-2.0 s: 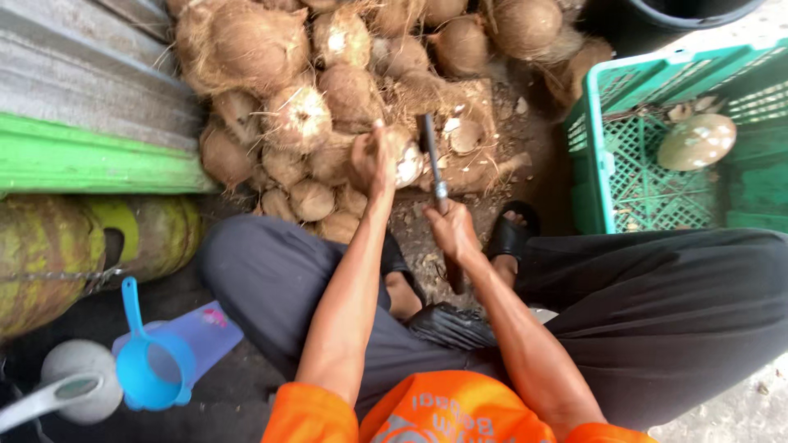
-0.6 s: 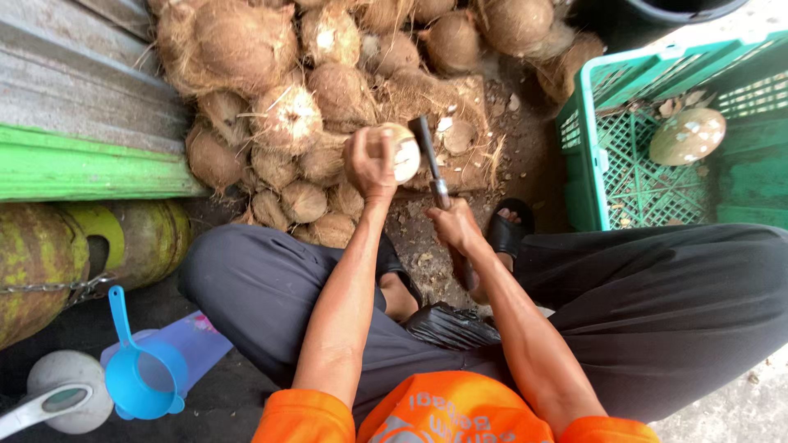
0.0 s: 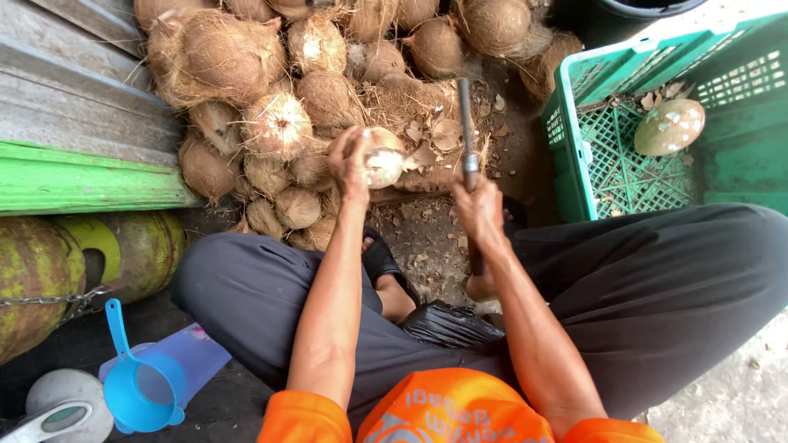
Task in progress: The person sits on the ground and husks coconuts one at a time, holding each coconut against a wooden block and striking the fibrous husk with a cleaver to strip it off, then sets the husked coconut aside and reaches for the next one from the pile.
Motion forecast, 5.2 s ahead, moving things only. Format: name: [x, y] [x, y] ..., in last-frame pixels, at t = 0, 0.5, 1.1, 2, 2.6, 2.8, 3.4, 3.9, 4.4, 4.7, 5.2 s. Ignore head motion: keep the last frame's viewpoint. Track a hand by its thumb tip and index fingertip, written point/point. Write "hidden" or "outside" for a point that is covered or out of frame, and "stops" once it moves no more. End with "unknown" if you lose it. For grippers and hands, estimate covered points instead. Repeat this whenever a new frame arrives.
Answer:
cleaver with wooden handle: [470, 155] [435, 170] [472, 134] [435, 176] [442, 177] [432, 175] [445, 164] [426, 168] [428, 170] [441, 161] [455, 155]
left hand: [365, 135]/[359, 125] [368, 110]/[375, 127] [369, 111]/[371, 132] [372, 116]/[375, 135] [374, 117]/[375, 136] [374, 119]/[373, 135] [369, 116]/[366, 120] [374, 116]/[368, 124] [385, 116]/[363, 117] [372, 127]/[369, 126] [367, 113]/[377, 138]
right hand: [452, 177]/[454, 193] [423, 195]/[438, 214] [436, 181]/[445, 202] [421, 198]/[434, 214] [426, 188]/[425, 198] [420, 197]/[430, 210] [427, 180]/[428, 190] [415, 198]/[418, 205] [415, 197]/[427, 211] [429, 190]/[441, 206] [434, 176]/[442, 198]

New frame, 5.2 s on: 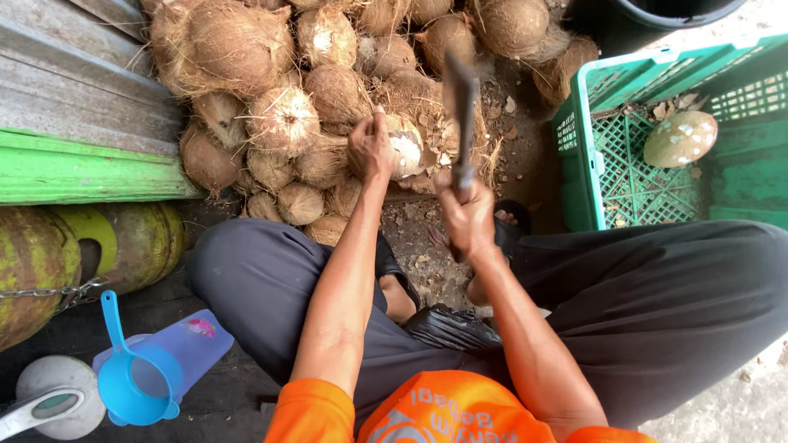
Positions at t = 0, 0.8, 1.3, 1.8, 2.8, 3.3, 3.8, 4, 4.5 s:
cleaver with wooden handle: [463, 158] [433, 172] [440, 174] [440, 171] [444, 174] [437, 182] [478, 153] [453, 163] [457, 159]
left hand: [374, 108]/[382, 134] [380, 112]/[384, 135] [387, 122]/[385, 127] [389, 121]/[385, 121] [393, 122]/[389, 122] [403, 131]/[362, 123] [389, 130]/[375, 116] [397, 125]/[375, 125] [392, 130]/[374, 116]
right hand: [440, 177]/[447, 200] [424, 199]/[433, 215] [427, 203]/[443, 218] [425, 200]/[439, 217] [428, 198]/[436, 215] [428, 210]/[440, 221] [462, 181]/[466, 195] [439, 190]/[447, 207] [439, 189]/[453, 209]

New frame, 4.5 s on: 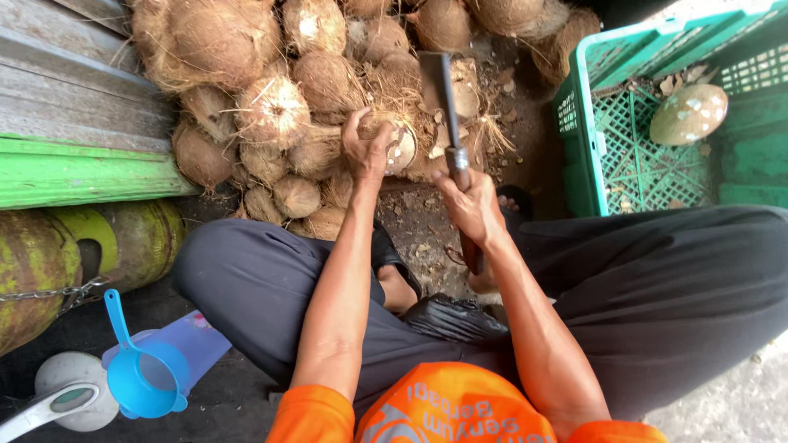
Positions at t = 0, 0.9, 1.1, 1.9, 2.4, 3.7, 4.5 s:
cleaver with wooden handle: [454, 145] [445, 151] [431, 152] [438, 152] [449, 148] [420, 167] [440, 146]
partly shelled pale coconut: [384, 143] [385, 140] [385, 142] [383, 140] [384, 140] [366, 144] [372, 145]
left hand: [388, 118]/[369, 104] [372, 104]/[376, 110] [371, 103]/[380, 113] [369, 109]/[373, 112] [367, 112]/[369, 111] [354, 114]/[347, 114] [368, 123]/[348, 119]
right hand: [437, 177]/[452, 196] [432, 177]/[428, 183] [423, 185]/[426, 194] [429, 183]/[443, 198] [435, 183]/[440, 196] [415, 197]/[429, 209] [426, 172]/[439, 178]

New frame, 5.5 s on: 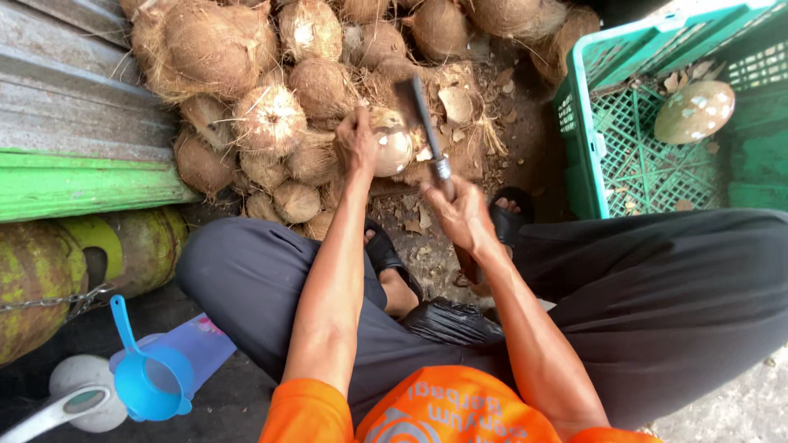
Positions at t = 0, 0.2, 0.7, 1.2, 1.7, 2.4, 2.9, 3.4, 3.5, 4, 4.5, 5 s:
cleaver with wooden handle: [437, 159] [476, 126] [433, 158] [427, 158] [439, 146] [434, 169] [444, 154] [432, 158] [432, 161] [439, 163] [430, 167] [427, 169]
left hand: [359, 102]/[377, 122] [362, 96]/[373, 123] [370, 97]/[381, 121] [376, 101]/[382, 125] [374, 104]/[384, 127] [381, 113]/[371, 118] [378, 104]/[388, 120] [378, 105]/[376, 109] [380, 104]/[375, 103] [376, 103]/[373, 99] [366, 106]/[361, 112] [384, 109]/[359, 115]
right hand: [425, 187]/[445, 203] [446, 169]/[451, 186] [422, 180]/[434, 187] [423, 183]/[430, 178] [435, 183]/[438, 181] [431, 196]/[442, 207] [437, 184]/[440, 196] [422, 185]/[436, 198] [424, 183]/[432, 195] [434, 186]/[441, 191] [418, 193]/[432, 211] [417, 198]/[430, 213]

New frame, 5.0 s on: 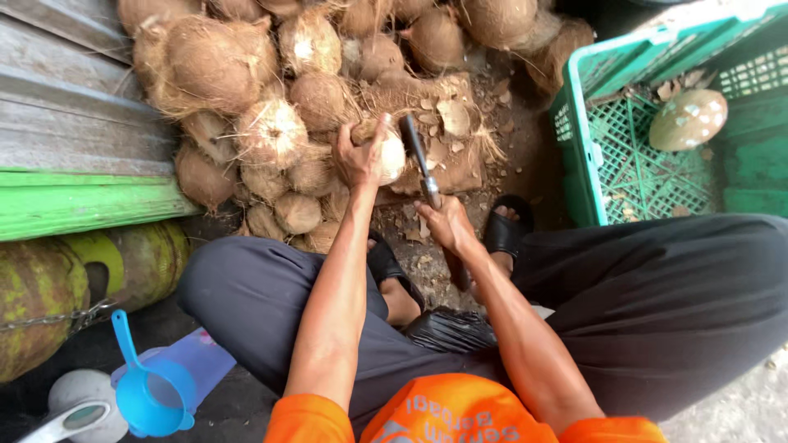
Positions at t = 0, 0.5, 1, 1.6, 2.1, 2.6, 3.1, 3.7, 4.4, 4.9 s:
cleaver with wooden handle: [426, 178] [431, 179] [439, 176] [424, 190] [475, 147] [459, 152] [440, 175] [449, 161] [439, 169] [449, 161]
partly shelled pale coconut: [374, 153] [381, 159] [380, 158] [372, 157] [381, 156] [390, 156] stops
left hand: [383, 120]/[358, 125] [374, 128]/[355, 147] [378, 124]/[346, 136] [368, 131]/[333, 149] [368, 122]/[369, 129] [381, 129]/[384, 138] [383, 128]/[382, 139] [382, 130]/[384, 140] [380, 133]/[379, 137] [386, 133]/[387, 141]
right hand: [417, 207]/[430, 221] [431, 201]/[435, 210] [430, 205]/[440, 216] [418, 215]/[430, 225] [457, 174]/[460, 191] [438, 185]/[446, 211] [432, 205]/[443, 221] [434, 191]/[444, 208] [430, 191]/[443, 206] [438, 193]/[446, 208]

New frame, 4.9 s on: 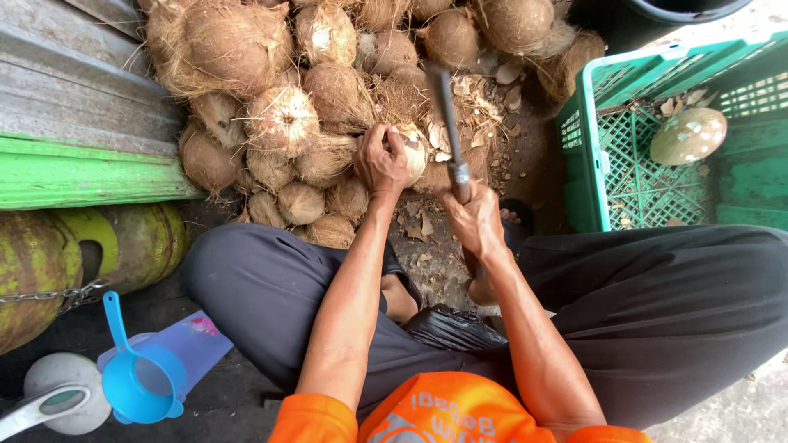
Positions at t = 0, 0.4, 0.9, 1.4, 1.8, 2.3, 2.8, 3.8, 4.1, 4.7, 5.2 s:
cleaver with wooden handle: [456, 160] [440, 175] [442, 172] [444, 172] [473, 159] [439, 172] [443, 179] [465, 160] [467, 156] [431, 171] [427, 173]
partly shelled pale coconut: [394, 156] [396, 157] [393, 156] [391, 153] [384, 156] [387, 157] [385, 152] [375, 153] stops
left hand: [392, 129]/[393, 137] [396, 130]/[395, 140] [395, 128]/[396, 134] [394, 127]/[390, 125] [396, 132]/[372, 123] [390, 126]/[368, 132] [394, 124]/[379, 126] [390, 133]/[363, 122] [402, 148]/[370, 134] [382, 117]/[367, 130] [377, 121]/[363, 132]
right hand: [442, 191]/[449, 206] [435, 200]/[438, 204] [435, 202]/[450, 217] [436, 201]/[451, 217] [453, 185]/[464, 203] [427, 200]/[434, 208] [436, 210]/[449, 221] [460, 186]/[458, 183] [451, 181]/[462, 198] [417, 195]/[426, 211] [415, 197]/[428, 214]

